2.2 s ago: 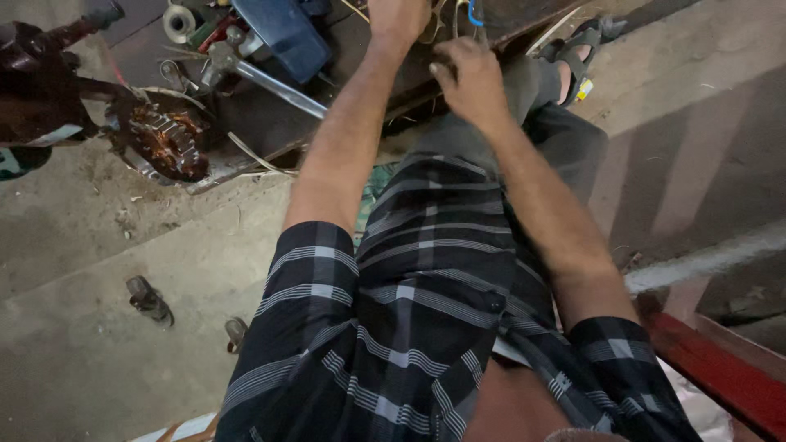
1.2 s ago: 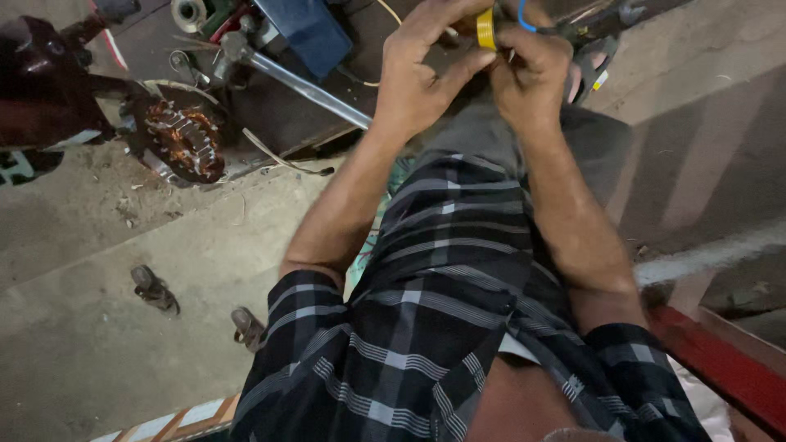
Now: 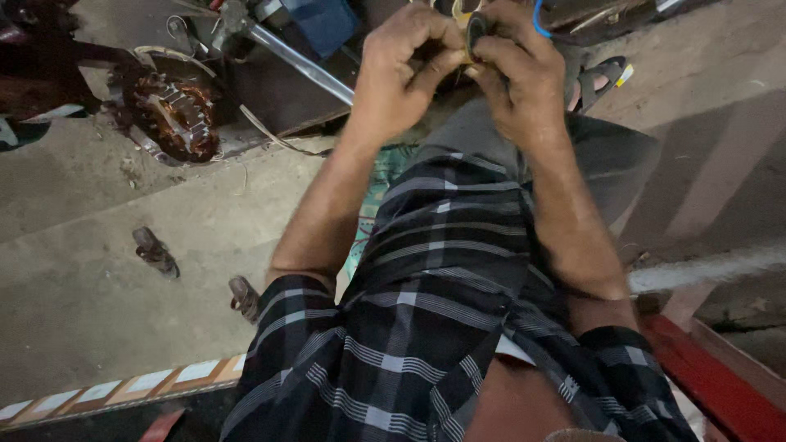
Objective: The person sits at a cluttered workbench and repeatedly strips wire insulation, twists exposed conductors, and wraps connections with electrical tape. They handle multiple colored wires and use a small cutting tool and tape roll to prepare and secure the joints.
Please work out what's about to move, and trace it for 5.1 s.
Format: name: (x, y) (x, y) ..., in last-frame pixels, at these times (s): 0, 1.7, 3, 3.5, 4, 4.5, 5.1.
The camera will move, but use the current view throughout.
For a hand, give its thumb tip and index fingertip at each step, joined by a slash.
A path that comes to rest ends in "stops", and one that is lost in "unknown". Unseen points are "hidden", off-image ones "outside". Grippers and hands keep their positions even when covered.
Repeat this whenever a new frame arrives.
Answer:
yellow-backed tape roll: (472, 31) outside hidden hidden hidden hidden hidden
brass-handled scissors: (462, 10) hidden (504, 89) (490, 72) (508, 29) (490, 6) (582, 101)
black rubber tape strip: hidden hidden hidden hidden outside (452, 31) (611, 99)
yellow tape backing strip: hidden hidden hidden hidden outside (452, 34) (629, 96)
left hand: (462, 56)/(455, 40) outside/(450, 1) outside unknown
right hand: (471, 65)/(480, 50) (491, 12)/outside (531, 104)/(485, 133) (493, 85)/(481, 113) (491, 42)/(490, 59) (486, 24)/outside (618, 110)/(626, 96)

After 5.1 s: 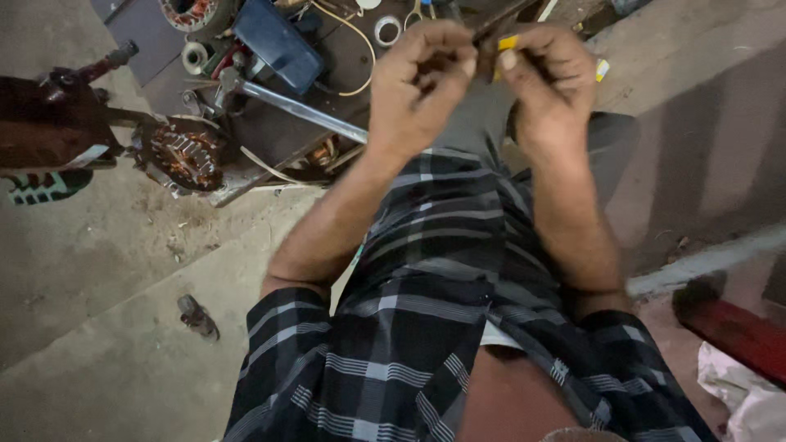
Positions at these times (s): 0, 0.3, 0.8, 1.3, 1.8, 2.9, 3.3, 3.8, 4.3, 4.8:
black rubber tape strip: (494, 49) (514, 70) (515, 76) (514, 77) (515, 74) (510, 73) (511, 68) (508, 72) (511, 76) (511, 48)
yellow tape backing strip: (507, 43) (509, 63) (511, 69) (513, 70) (516, 65) hidden hidden hidden (512, 66) (504, 53)
left hand: (470, 61)/(467, 30) (501, 71)/(504, 72) (507, 74)/(504, 86) (509, 75)/(504, 89) (507, 72)/(503, 83) (509, 77)/(492, 64) (502, 71)/(494, 56) (501, 76)/(491, 61) (500, 88)/(489, 73) (498, 80)/(496, 50)
right hand: (505, 57)/(507, 44) (531, 68)/(527, 60) (530, 72)/(529, 74) (529, 74)/(530, 78) (530, 69)/(533, 73) (518, 67)/(513, 63) (527, 63)/(521, 71) (521, 65)/(513, 70) (526, 72)/(518, 76) (522, 65)/(517, 64)

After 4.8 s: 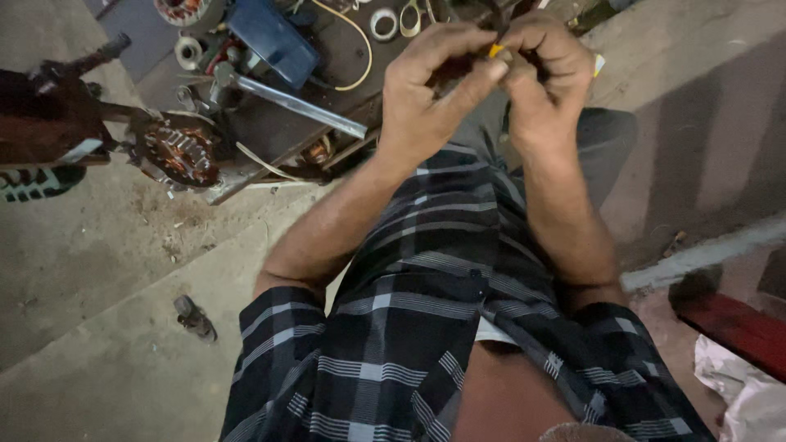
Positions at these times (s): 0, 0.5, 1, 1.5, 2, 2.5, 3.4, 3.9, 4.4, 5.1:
black rubber tape strip: (497, 37) (437, 24) (464, 22) (473, 15) outside outside outside outside outside outside
yellow tape backing strip: (495, 50) outside (504, 36) (497, 33) (490, 30) stops
left hand: (486, 69)/(483, 38) (421, 20)/(429, 18) (452, 15)/(450, 9) (459, 16)/(449, 9) outside outside outside outside outside outside
right hand: (510, 53)/(504, 53) outside (459, 37)/(462, 27) (465, 23)/(470, 19) outside outside outside (511, 1)/outside outside outside

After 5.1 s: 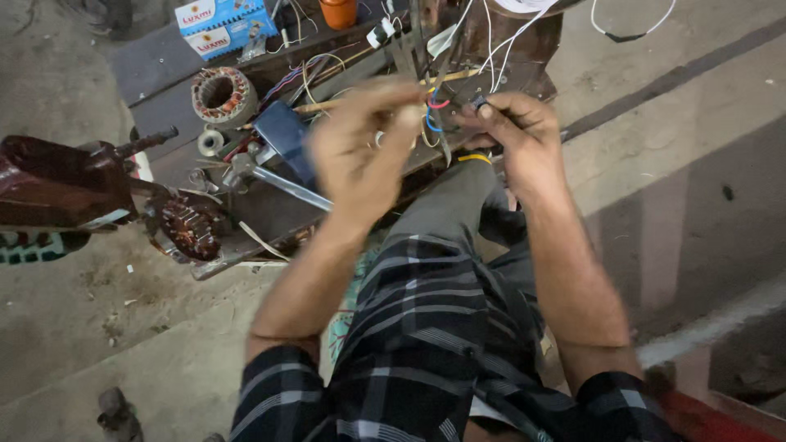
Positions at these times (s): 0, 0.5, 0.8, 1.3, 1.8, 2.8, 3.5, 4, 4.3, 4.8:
black rubber tape strip: (480, 104) (452, 99) (457, 98) (462, 104) (457, 122) (461, 98) (472, 127) (449, 88) (464, 96) (484, 106)
cable with blue, red and yellow wires: (435, 104) (445, 106) (447, 104) (441, 101) (427, 88) (437, 108) (435, 102) (426, 96) (433, 108) (429, 106)
left hand: (407, 111)/(401, 78) (440, 114)/(441, 84) (445, 112)/(448, 92) (445, 117)/(448, 100) (445, 121)/(442, 95) (439, 118)/(443, 102) (440, 117)/(439, 103) (438, 118)/(435, 101) (437, 120)/(442, 101) (434, 118)/(442, 102)
right hand: (485, 110)/(479, 106) (464, 103)/(461, 97) (463, 108)/(461, 103) (466, 112)/(463, 112) (470, 138)/(467, 126) (468, 144)/(465, 84) (487, 138)/(482, 133) (462, 68)/(463, 75) (472, 126)/(471, 69) (515, 91)/(544, 70)

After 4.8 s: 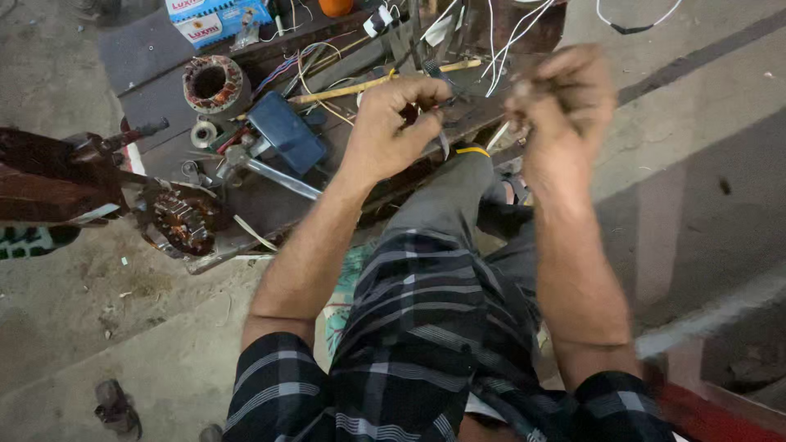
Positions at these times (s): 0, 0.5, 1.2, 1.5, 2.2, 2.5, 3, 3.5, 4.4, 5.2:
black rubber tape strip: (485, 101) (456, 116) (430, 73) (481, 74) (454, 122) (453, 81) (473, 87) (454, 110) (469, 96) (437, 77)
cable with blue, red and yellow wires: (430, 101) (431, 100) (424, 95) (429, 102) (425, 98) (424, 83) (433, 96) (432, 101) (440, 98) (422, 83)
left hand: (435, 113)/(444, 97) (440, 114)/(443, 95) (440, 111)/(437, 93) (443, 108)/(443, 86) (430, 107)/(426, 90) (439, 123)/(429, 107) (445, 106)/(440, 89) (439, 108)/(440, 90) (449, 108)/(447, 93) (445, 111)/(441, 92)
right hand: (517, 86)/(546, 65) (458, 136)/(460, 128) (445, 68)/(449, 66) (517, 26)/(517, 41) (469, 139)/(467, 134) (468, 68)/(469, 78) (513, 51)/(506, 55) (463, 132)/(459, 127) (482, 90)/(485, 69) (451, 71)/(454, 64)

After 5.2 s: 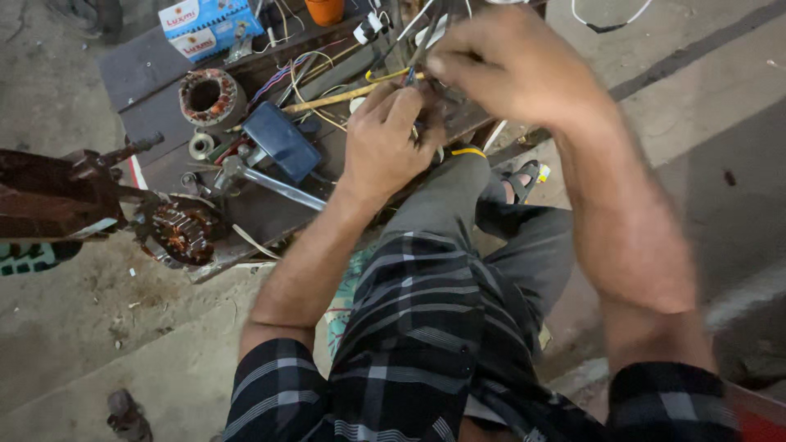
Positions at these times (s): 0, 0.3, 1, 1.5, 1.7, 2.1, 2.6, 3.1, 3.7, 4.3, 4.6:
black rubber tape strip: (426, 76) (464, 74) (465, 95) (462, 88) (439, 103) (451, 109) (439, 71) (457, 94) (452, 79) (458, 95) (468, 100)
cable with blue, red and yellow wires: (411, 83) (422, 102) (419, 97) (422, 99) (427, 100) (429, 97) (412, 76) (432, 96) (415, 75) (433, 100) (434, 94)
left hand: (436, 110)/(430, 91) (437, 106)/(431, 87) (436, 113)/(427, 103) (436, 105)/(432, 85) (433, 107)/(436, 87) (433, 105)/(435, 84) (438, 106)/(434, 87) (443, 105)/(444, 86) (442, 114)/(439, 104) (446, 101)/(445, 85) (441, 100)/(441, 79)
right hand: (440, 70)/(443, 63) (493, 30)/(490, 52) (486, 96)/(494, 112) (495, 66)/(493, 48) (446, 124)/(441, 110) (461, 130)/(456, 125) (444, 47)/(445, 50) (465, 107)/(459, 72) (466, 72)/(483, 92) (466, 108)/(457, 76) (487, 119)/(478, 122)

